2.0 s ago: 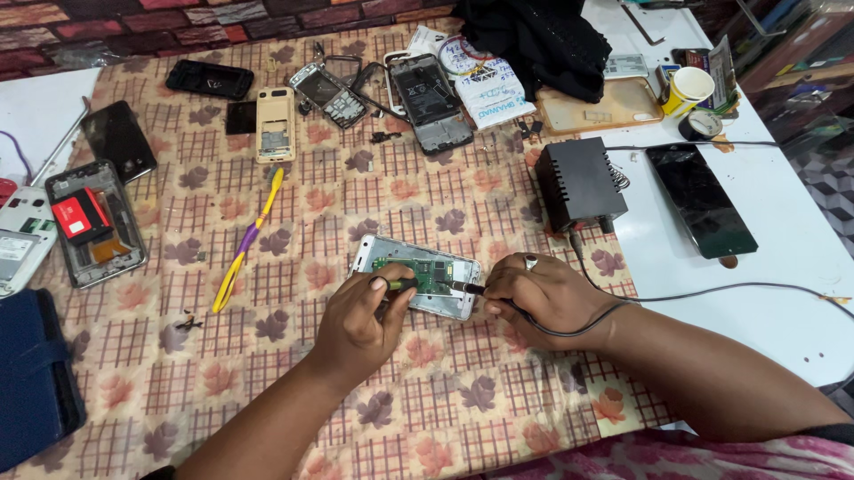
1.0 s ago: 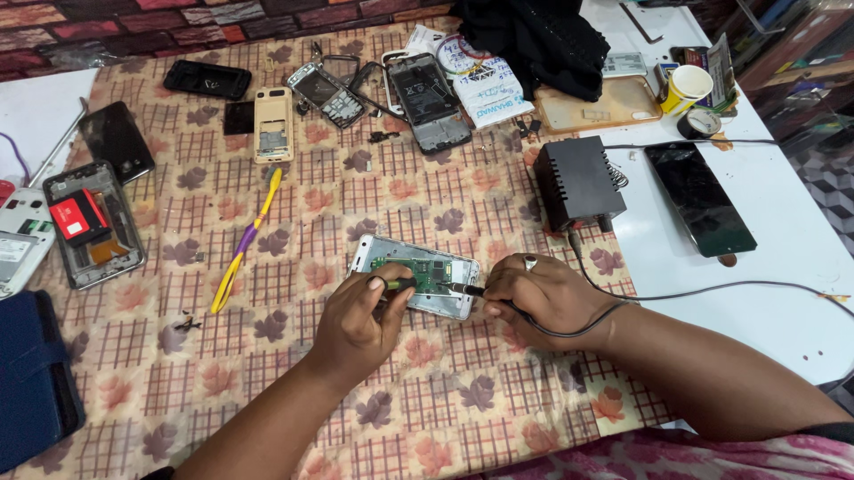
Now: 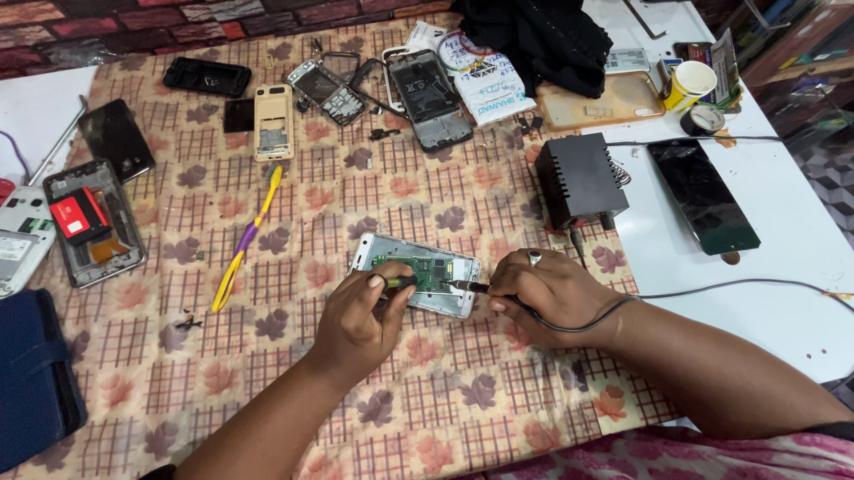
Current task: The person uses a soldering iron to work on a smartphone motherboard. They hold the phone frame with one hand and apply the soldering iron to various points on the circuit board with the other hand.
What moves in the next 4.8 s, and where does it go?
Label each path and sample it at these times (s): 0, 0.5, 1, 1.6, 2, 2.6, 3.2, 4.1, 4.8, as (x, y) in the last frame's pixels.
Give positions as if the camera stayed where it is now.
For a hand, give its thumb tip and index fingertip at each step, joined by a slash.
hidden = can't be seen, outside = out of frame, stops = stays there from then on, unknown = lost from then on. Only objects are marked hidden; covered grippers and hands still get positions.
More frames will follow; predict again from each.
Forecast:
black corded soldering iron: (483, 288) (484, 289) (483, 289) (484, 290) (484, 290) (492, 277) (497, 249) (490, 263) (487, 266)
right hand: (494, 303)/(501, 294) (494, 304)/(503, 294) (494, 305)/(501, 296) (494, 306)/(502, 297) (495, 306)/(502, 297) (503, 283)/(510, 272) (508, 231)/(509, 235) (494, 261)/(508, 251) (491, 266)/(506, 255)

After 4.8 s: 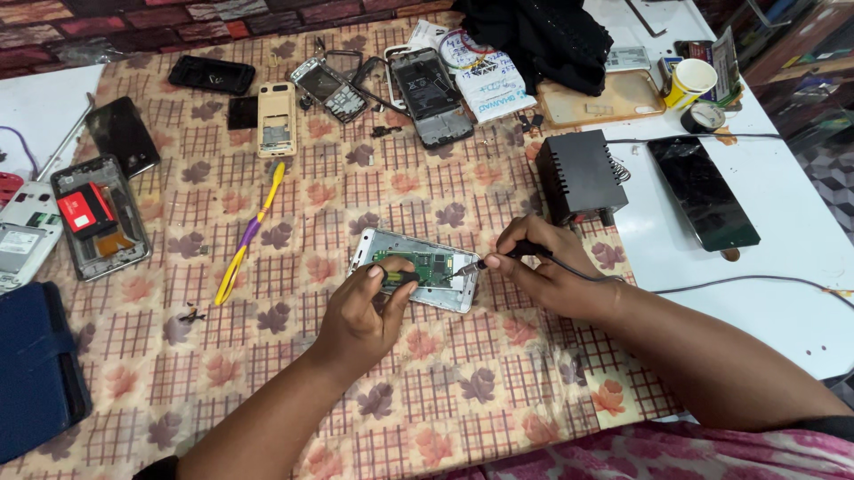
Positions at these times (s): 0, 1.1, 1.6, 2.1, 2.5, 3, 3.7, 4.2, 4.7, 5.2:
black corded soldering iron: (488, 261) (500, 255) (512, 241) (508, 246) (496, 255) (494, 255) (492, 262) (491, 260) (488, 266) (482, 281)
right hand: (493, 261)/(508, 250) (528, 238)/(517, 242) (543, 222)/(533, 225) (531, 231)/(523, 232) (516, 241)/(514, 238) (510, 244)/(512, 239) (508, 248)/(509, 243) (508, 250)/(511, 243) (507, 261)/(507, 255) (500, 291)/(499, 280)

